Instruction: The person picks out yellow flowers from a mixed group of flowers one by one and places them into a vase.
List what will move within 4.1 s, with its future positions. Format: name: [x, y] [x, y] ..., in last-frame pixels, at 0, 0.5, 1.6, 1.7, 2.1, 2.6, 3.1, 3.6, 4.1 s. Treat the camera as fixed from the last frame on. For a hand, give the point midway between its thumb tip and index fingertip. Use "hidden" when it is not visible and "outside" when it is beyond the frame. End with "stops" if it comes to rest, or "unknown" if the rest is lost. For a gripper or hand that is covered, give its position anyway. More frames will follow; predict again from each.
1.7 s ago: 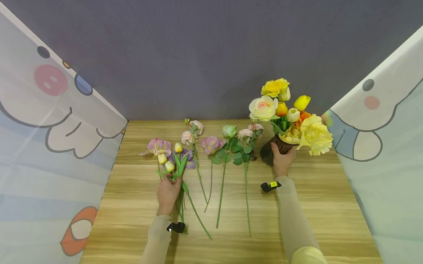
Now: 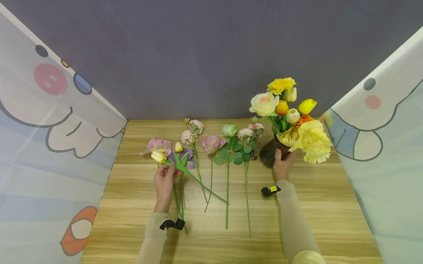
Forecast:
pale yellow tulip: [184, 170] [190, 158] [208, 122] [209, 121] [221, 118] [230, 109] [250, 114] [260, 110] [268, 124]
left hand: [172, 167] [176, 155] [196, 121] [198, 120] [211, 116] [221, 103] [247, 110] [259, 100] [271, 128]

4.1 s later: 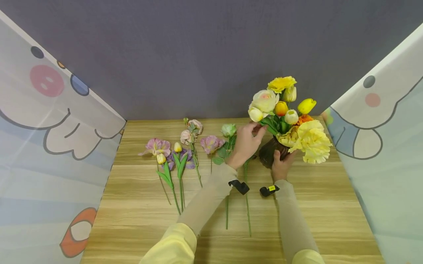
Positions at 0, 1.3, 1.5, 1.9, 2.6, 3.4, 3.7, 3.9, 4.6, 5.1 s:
pale yellow tulip: [180, 174] [180, 174] [180, 174] [180, 174] [178, 173] [177, 172] [176, 173] [176, 173] [176, 168] [178, 154]
left hand: [270, 127] [224, 157] [213, 161] [183, 174] [178, 175] [174, 174] [174, 176] [174, 175] [174, 171] [179, 155]

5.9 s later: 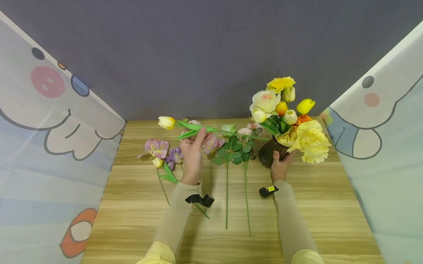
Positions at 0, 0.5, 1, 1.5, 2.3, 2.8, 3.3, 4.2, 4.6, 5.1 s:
pale yellow tulip: [200, 128] [210, 123] [237, 118] [251, 117] [267, 128] stops
left hand: [203, 128] [214, 122] [241, 119] [255, 117] [273, 131] [275, 134] [260, 147] [193, 174] [179, 180] [170, 181]

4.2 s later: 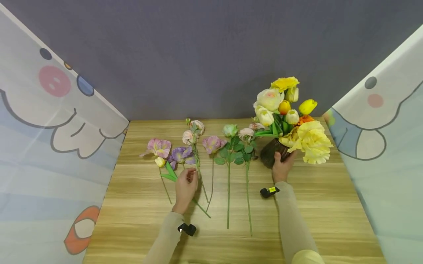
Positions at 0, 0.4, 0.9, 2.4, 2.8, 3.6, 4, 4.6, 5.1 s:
pale yellow tulip: [177, 181] [177, 181] [178, 182] [174, 182] [178, 175] [193, 152] [201, 143] [208, 133] [213, 129]
left hand: [195, 174] [181, 179] [173, 180] [163, 178] [165, 170] [184, 150] [190, 143] [196, 133] [202, 129]

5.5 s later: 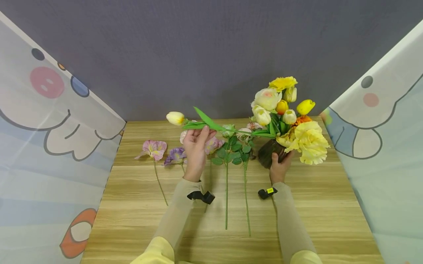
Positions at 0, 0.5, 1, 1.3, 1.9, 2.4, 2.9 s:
pale yellow tulip: [215, 127] [227, 120] [248, 111] [254, 116] [261, 126] [261, 129] [267, 130]
left hand: [206, 126] [221, 116] [244, 106] [252, 113] [265, 131] [268, 133] [272, 136]

